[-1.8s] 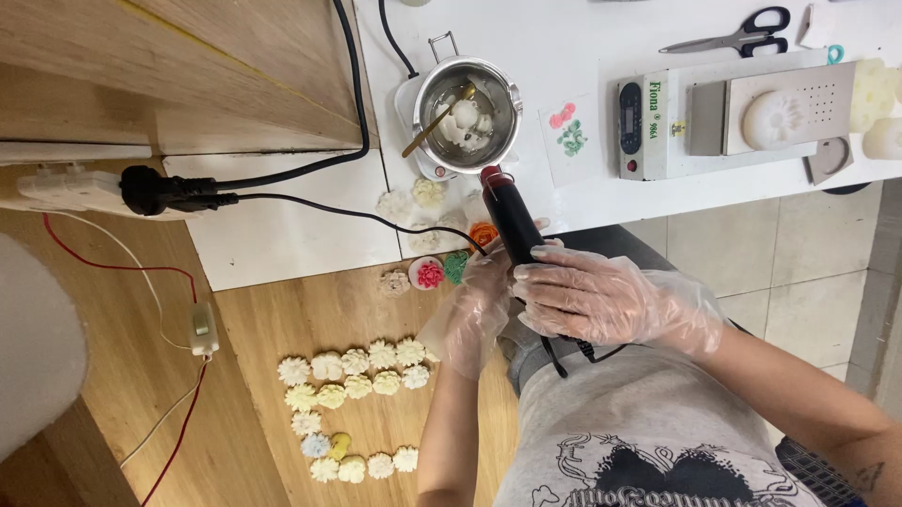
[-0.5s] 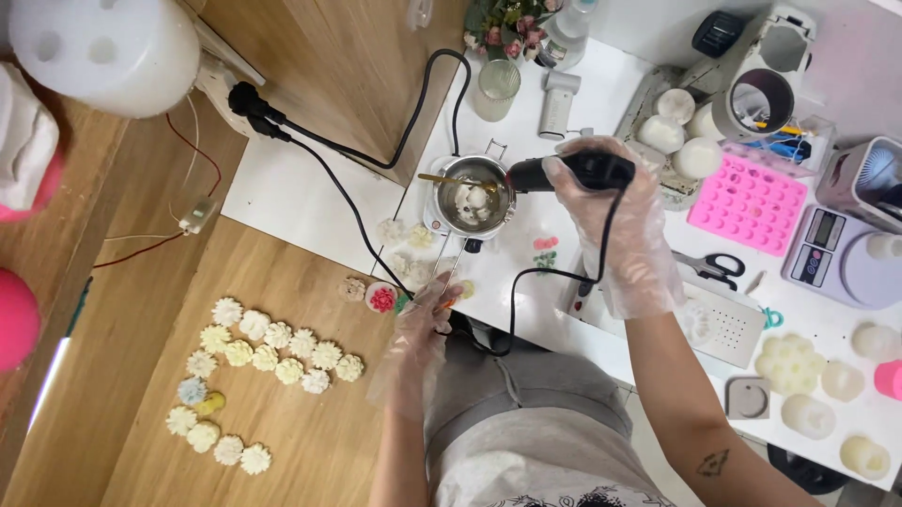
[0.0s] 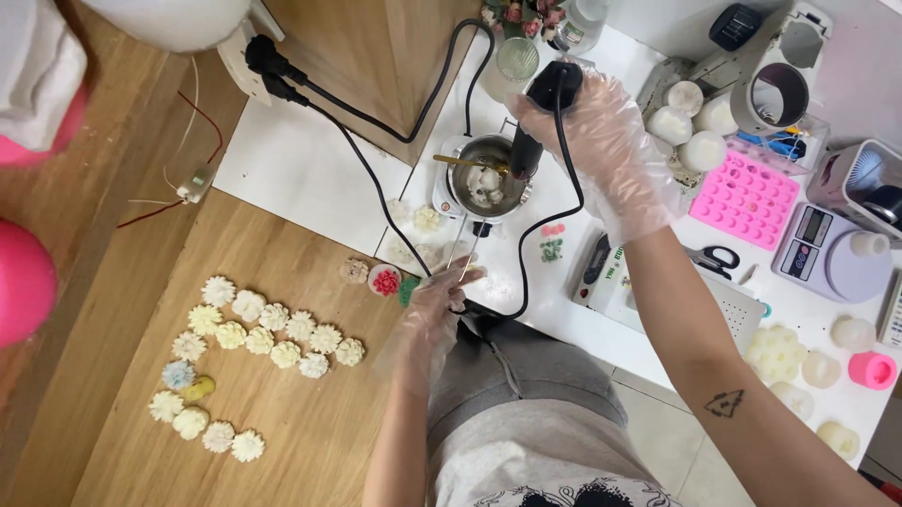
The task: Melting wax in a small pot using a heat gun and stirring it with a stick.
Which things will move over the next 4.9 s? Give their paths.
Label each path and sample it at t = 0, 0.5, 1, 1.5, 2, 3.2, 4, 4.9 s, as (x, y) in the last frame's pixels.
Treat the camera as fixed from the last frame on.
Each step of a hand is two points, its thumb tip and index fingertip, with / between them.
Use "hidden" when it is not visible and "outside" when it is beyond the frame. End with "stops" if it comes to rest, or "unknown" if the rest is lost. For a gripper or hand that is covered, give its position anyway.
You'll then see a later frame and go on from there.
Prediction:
black heat gun with red nozzle: (541, 115) (519, 106) (516, 106) (522, 104) (516, 105) (513, 116) stops
left hand: (462, 269)/(468, 259) (455, 267)/(476, 255) (455, 268)/(474, 255) (460, 271)/(477, 259) (463, 272)/(483, 262) stops
right hand: (513, 102)/(543, 103) (484, 96)/(525, 95) (487, 91)/(514, 87) (494, 88)/(532, 92) (487, 89)/(524, 86) (489, 100)/(518, 74) (494, 98)/(526, 66) (484, 97)/(524, 74)

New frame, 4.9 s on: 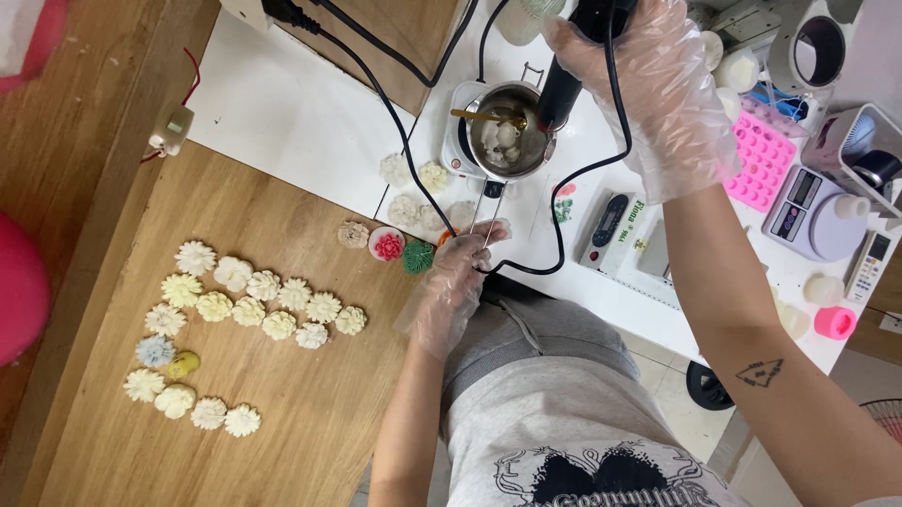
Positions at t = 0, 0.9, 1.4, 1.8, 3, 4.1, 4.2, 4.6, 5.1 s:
right hand: (550, 30)/(600, 5) (554, 35)/outside (560, 36)/(597, 4) (565, 34)/(598, 11) (564, 24)/(590, 27) (569, 31)/(595, 15) (565, 27)/(596, 13) (558, 32)/(601, 35) (562, 26)/(598, 29)

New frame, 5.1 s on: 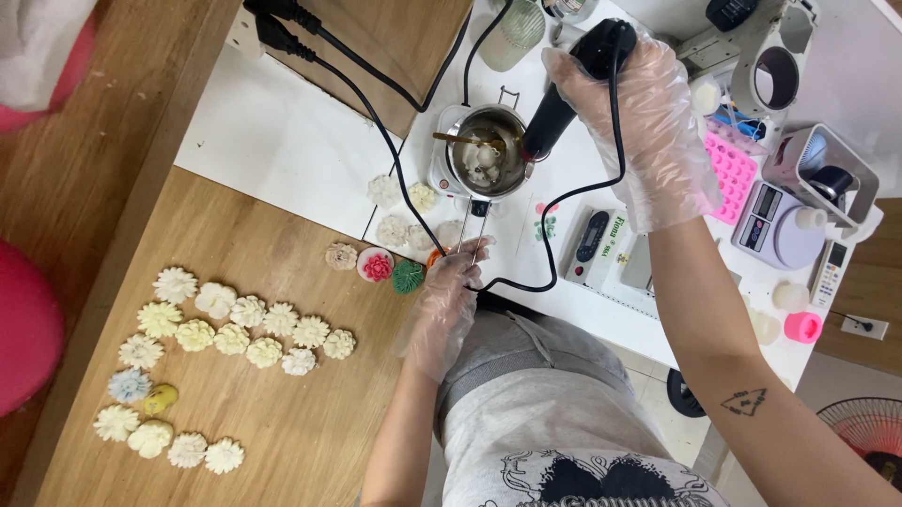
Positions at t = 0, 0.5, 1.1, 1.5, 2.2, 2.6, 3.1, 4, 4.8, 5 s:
black heat gun with red nozzle: (572, 89) (582, 90) (612, 136) (609, 139) (617, 137) stops
right hand: (551, 58)/(582, 60) (571, 64)/(594, 62) (619, 105)/(636, 107) (623, 108)/(636, 110) (634, 108)/(659, 101) (635, 110)/(655, 105) (626, 101)/(642, 101) (616, 103)/(644, 104) (619, 103)/(642, 106) (627, 106)/(659, 100)

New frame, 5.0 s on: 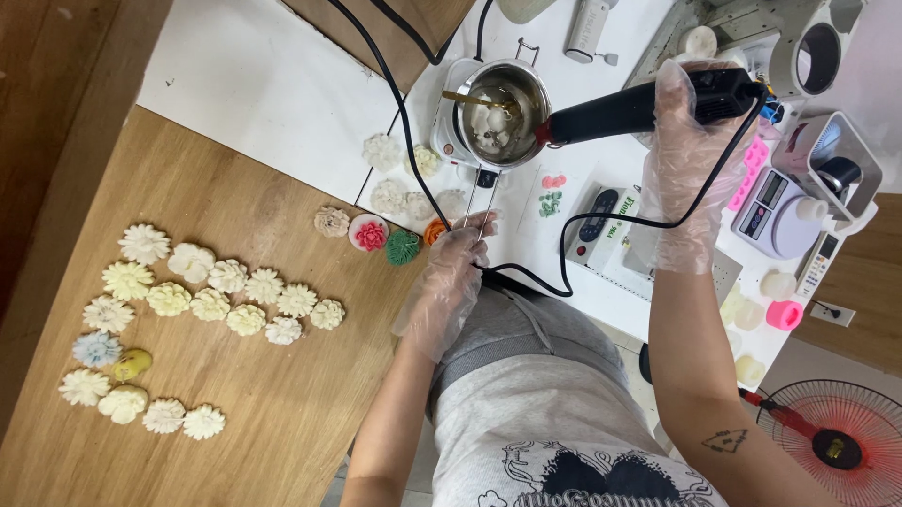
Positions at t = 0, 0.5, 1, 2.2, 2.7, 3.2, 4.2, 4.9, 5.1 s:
right hand: (665, 78)/(698, 75) (658, 67)/(681, 69) (657, 76)/(688, 71) (662, 82)/(691, 74) (650, 82)/(673, 82) (640, 83)/(661, 86) (648, 98)/(656, 105) (649, 96)/(654, 108) (661, 83)/(664, 91)

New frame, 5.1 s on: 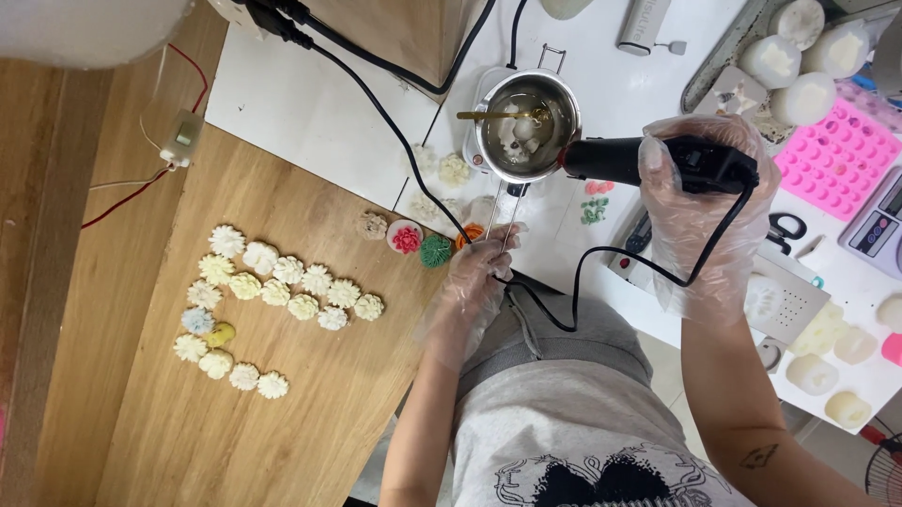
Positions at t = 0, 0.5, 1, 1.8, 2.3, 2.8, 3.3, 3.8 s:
right hand: (638, 142)/(665, 136) (631, 141)/(660, 141) (625, 138)/(656, 140) (625, 145)/(655, 137) (624, 148)/(652, 145) (620, 139)/(650, 137) (631, 146)/(658, 140) (630, 143)/(662, 142)

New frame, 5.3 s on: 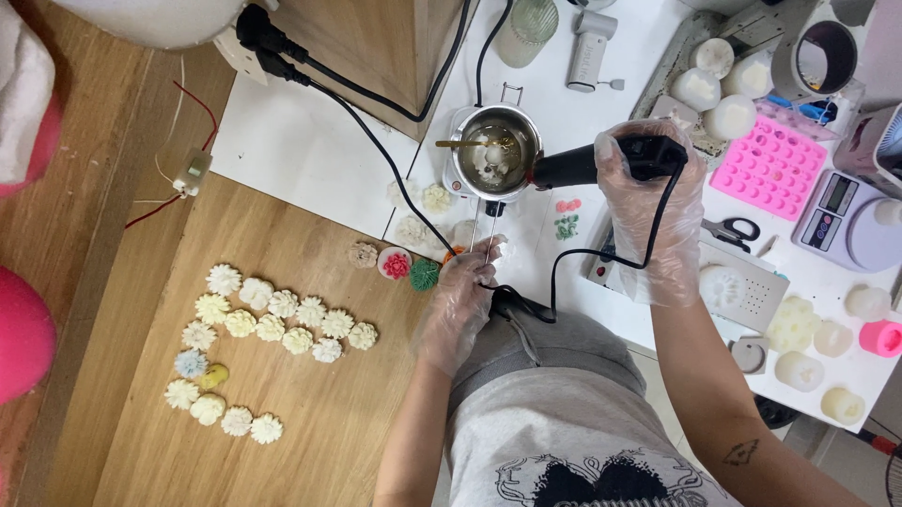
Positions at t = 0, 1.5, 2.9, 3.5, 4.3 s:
black heat gun with red nozzle: (603, 162) (547, 161) (529, 153) (552, 147) (611, 109)
right hand: (600, 147)/(616, 141) (534, 134)/(558, 135) (512, 129)/(537, 128) (542, 115)/(567, 121) (625, 80)/(638, 85)

